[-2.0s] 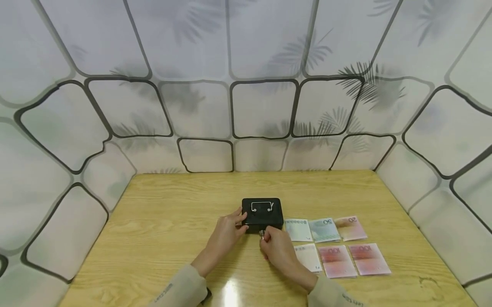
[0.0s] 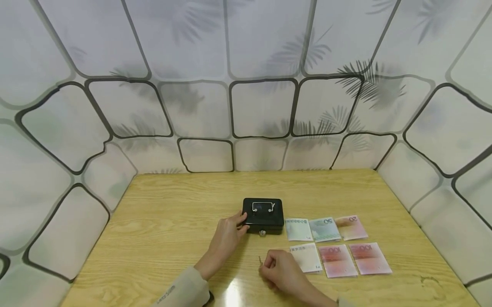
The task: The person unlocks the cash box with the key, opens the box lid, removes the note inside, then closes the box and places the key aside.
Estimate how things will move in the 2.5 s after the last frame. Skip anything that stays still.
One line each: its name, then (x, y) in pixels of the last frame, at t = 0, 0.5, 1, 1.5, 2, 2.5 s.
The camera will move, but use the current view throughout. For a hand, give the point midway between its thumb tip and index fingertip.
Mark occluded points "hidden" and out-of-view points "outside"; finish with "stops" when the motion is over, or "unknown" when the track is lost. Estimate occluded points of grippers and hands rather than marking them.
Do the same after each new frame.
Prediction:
small silver key: (261, 262) (256, 271) stops
left hand: (247, 218) (247, 219) (248, 219) (247, 219) (241, 220) (231, 215)
right hand: (262, 271) (259, 280) (262, 282) (262, 282) (267, 264) (287, 212)

